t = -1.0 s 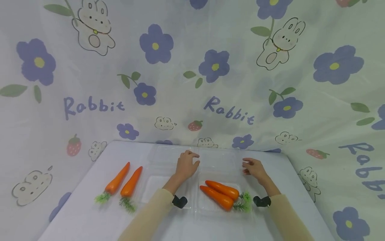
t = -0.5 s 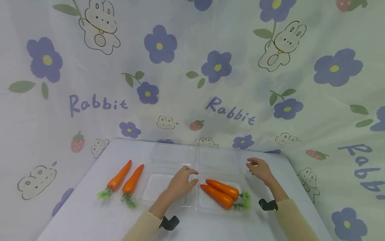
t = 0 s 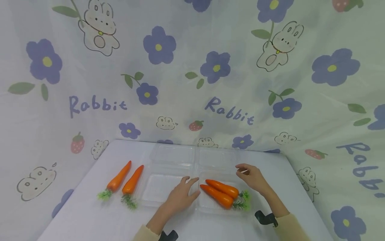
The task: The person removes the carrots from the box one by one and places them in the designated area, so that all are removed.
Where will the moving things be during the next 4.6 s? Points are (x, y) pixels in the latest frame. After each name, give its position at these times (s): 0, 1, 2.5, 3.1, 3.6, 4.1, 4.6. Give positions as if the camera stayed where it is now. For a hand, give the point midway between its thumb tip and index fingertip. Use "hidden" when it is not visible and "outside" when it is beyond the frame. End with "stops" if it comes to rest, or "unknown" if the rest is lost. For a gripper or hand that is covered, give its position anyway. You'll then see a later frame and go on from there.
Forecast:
orange toy carrot with green leaves: (225, 189) (222, 187) (240, 169) (258, 173) (256, 182) (254, 185) (253, 187)
right hand: (230, 172) (218, 190) (236, 172) (253, 174) (252, 183) (250, 186) (249, 187)

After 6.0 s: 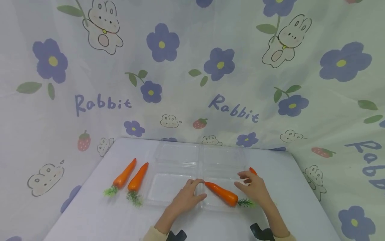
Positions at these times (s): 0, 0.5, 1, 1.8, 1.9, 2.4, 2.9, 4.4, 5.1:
orange toy carrot with green leaves: (224, 194) (224, 194) (223, 193) (239, 173) (246, 170) (271, 170) (278, 179) (271, 186) (269, 185)
right hand: (231, 181) (219, 191) (216, 196) (234, 177) (241, 173) (267, 170) (273, 180) (267, 185) (267, 184)

